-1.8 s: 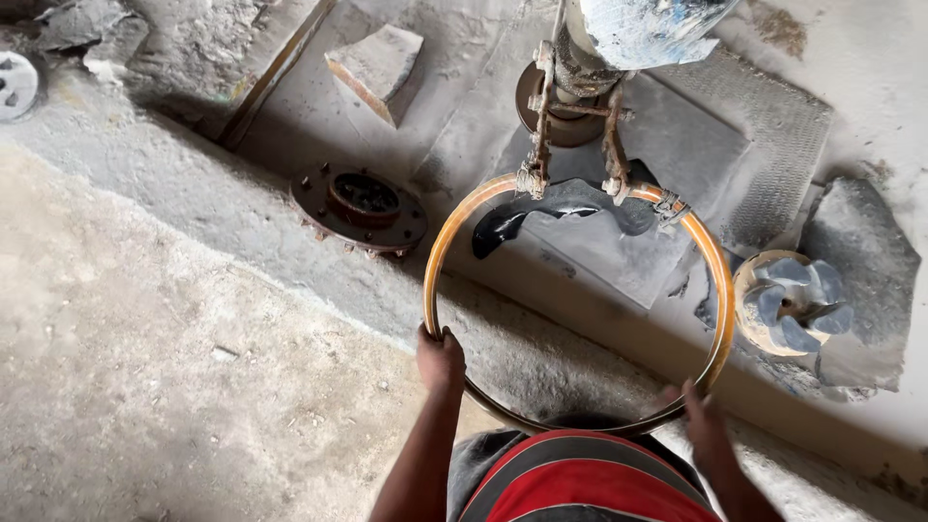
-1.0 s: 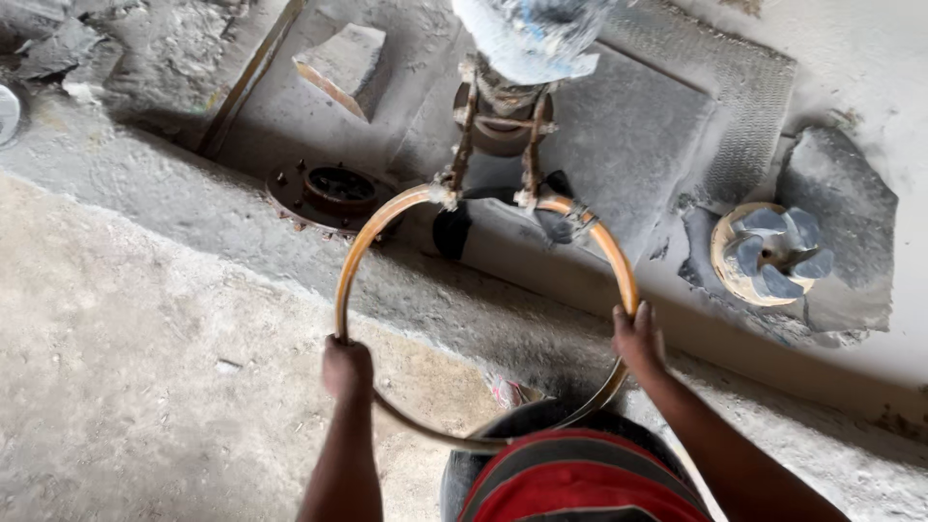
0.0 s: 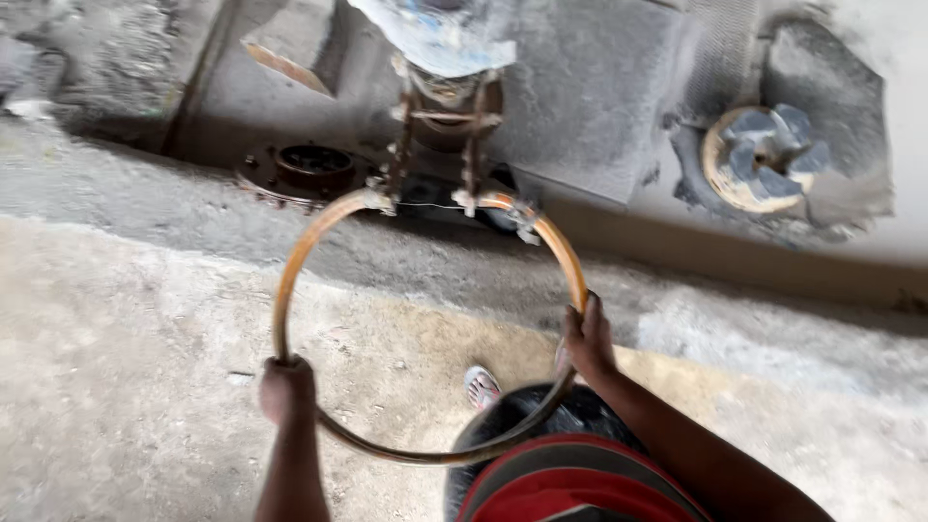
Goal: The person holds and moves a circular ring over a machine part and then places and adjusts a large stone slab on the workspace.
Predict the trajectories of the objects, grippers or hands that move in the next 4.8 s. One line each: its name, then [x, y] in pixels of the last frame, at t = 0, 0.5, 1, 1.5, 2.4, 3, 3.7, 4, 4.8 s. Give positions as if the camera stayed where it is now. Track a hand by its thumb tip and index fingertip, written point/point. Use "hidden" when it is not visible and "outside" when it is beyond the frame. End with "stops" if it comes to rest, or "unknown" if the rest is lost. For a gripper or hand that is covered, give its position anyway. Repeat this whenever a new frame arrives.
stone polishing machine with orange ring handle: [425, 200] [437, 217] [484, 216] [520, 218] [539, 220] [548, 231] [575, 230] [589, 229] [620, 238]
left hand: [293, 359]/[286, 367] [320, 371]/[285, 367] [379, 379]/[353, 380] [417, 378]/[397, 382] [434, 345]/[428, 348] [444, 363]/[438, 365] [487, 365]/[480, 368] [503, 375]/[490, 370] [536, 369]/[501, 340]
right hand: [566, 308]/[577, 297] [573, 323]/[586, 312] [633, 321]/[643, 310] [683, 321]/[693, 322] [717, 319]/[728, 323] [735, 325]/[747, 331] [782, 318]/[783, 332] [815, 318]/[799, 323] [882, 373]/[862, 362]

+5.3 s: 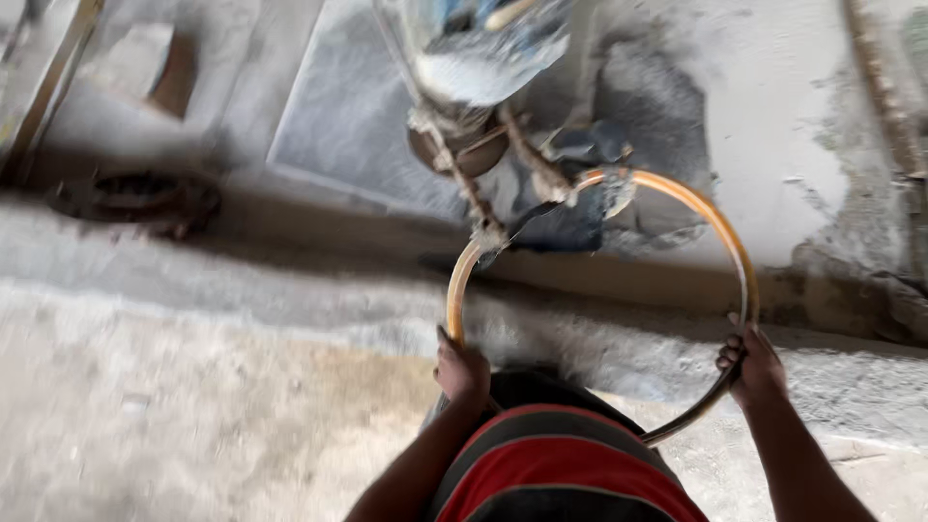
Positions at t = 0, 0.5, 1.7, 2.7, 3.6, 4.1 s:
stone polishing machine with orange ring handle: [522, 213] [536, 185] [508, 73] [368, 192] [387, 210] [377, 162]
left hand: [464, 352]/[432, 327] [473, 328]/[453, 312] [447, 228]/[428, 236] [284, 372]/[279, 378] [291, 384]/[288, 385] [237, 329]/[231, 329]
right hand: [748, 319]/[728, 312] [763, 297]/[743, 297] [731, 192]/[721, 197] [545, 237]/[551, 227] [536, 230]/[544, 215] [533, 215]/[540, 210]

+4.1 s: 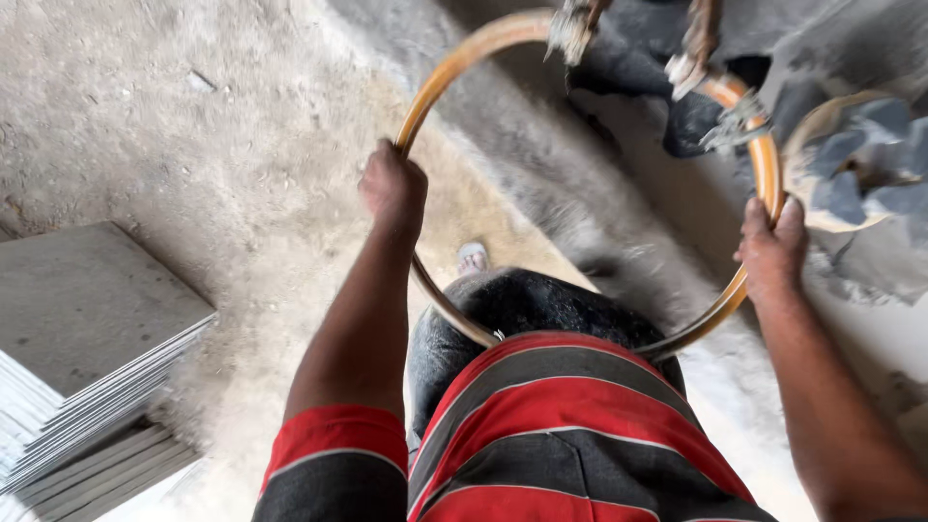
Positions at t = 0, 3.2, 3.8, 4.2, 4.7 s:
stone polishing machine with orange ring handle: [629, 52] [616, 189] outside outside outside
left hand: [402, 152]/[396, 151] [501, 80]/[479, 97] [450, 64]/[429, 93] [453, 52]/[427, 80] [463, 55]/[440, 83]
right hand: [751, 197]/[760, 197] [825, 261]/[810, 255] [766, 193]/[766, 196] [756, 176]/[749, 187] [781, 155]/[775, 166]

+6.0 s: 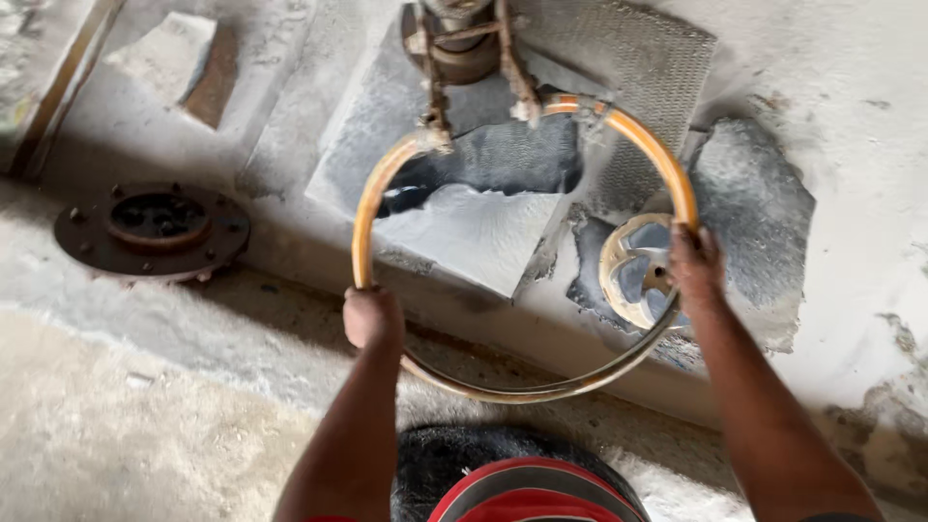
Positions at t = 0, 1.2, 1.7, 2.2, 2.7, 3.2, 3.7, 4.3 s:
stone polishing machine with orange ring handle: [481, 123] [408, 218] [377, 229] [372, 251] [407, 265] [428, 255] [466, 223] [494, 182]
left hand: [376, 286]/[369, 295] [270, 354]/[269, 368] [215, 347]/[209, 366] [212, 358]/[196, 379] [255, 384]/[242, 400] [288, 386]/[278, 389] [348, 366]/[341, 376] [404, 341]/[395, 345]
right hand: [674, 226]/[678, 238] [568, 365]/[572, 359] [514, 353]/[537, 326] [508, 362]/[538, 326] [548, 373]/[571, 336] [582, 353]/[600, 317] [643, 288]/[657, 256] [678, 214]/[698, 208]

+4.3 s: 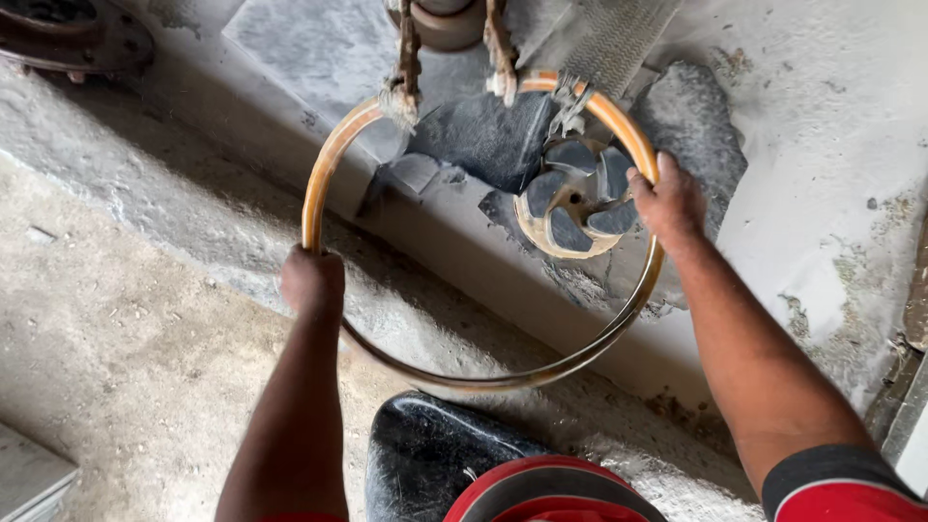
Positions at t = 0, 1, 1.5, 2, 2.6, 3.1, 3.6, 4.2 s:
stone polishing machine with orange ring handle: [451, 96] [553, 59] [559, 69] [571, 58] [560, 69] [566, 84] [526, 104] [472, 129]
left hand: [323, 256]/[313, 259] [443, 226]/[433, 233] [461, 240]/[449, 247] [475, 237]/[463, 243] [478, 245]/[467, 252] [476, 259]/[464, 265] [429, 275]/[418, 277] [360, 283]/[357, 287]
right hand: [630, 173]/[651, 171] [769, 208]/[754, 198] [781, 202]/[761, 206] [801, 188]/[779, 195] [796, 184]/[775, 191] [800, 213]/[778, 217] [750, 245]/[731, 249] [669, 286]/[655, 290]

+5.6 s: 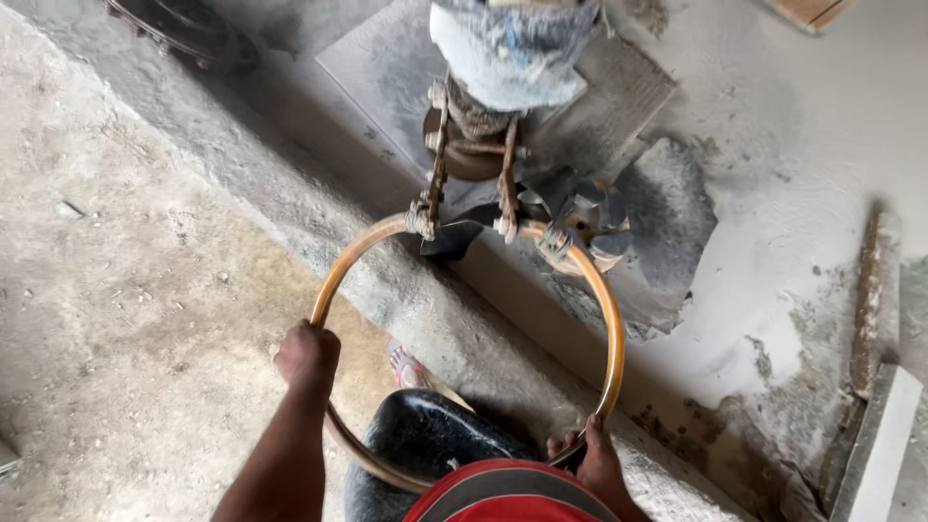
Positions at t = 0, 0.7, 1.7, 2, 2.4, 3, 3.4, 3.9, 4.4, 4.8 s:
stone polishing machine with orange ring handle: [464, 223] [458, 247] [424, 192] [393, 176] [344, 139] [337, 121] [371, 138] [405, 178] [460, 210] [501, 236]
left hand: [319, 329]/[315, 331] [319, 345]/[296, 342] [268, 343]/[241, 330] [210, 320]/[196, 309] [132, 263]/[113, 259] [113, 220]/[65, 184] [200, 261]/[167, 217] [274, 327]/[239, 300] [326, 300]/[296, 292] [369, 313]/[357, 308]
right hand: [596, 418]/[584, 426] [590, 348]/[589, 352] [535, 284]/[539, 295] [499, 279]/[502, 294] [445, 262]/[449, 271] [419, 248]/[427, 253] [465, 257]/[482, 251] [514, 294]/[528, 288] [584, 353]/[584, 359] [635, 370]/[630, 372]

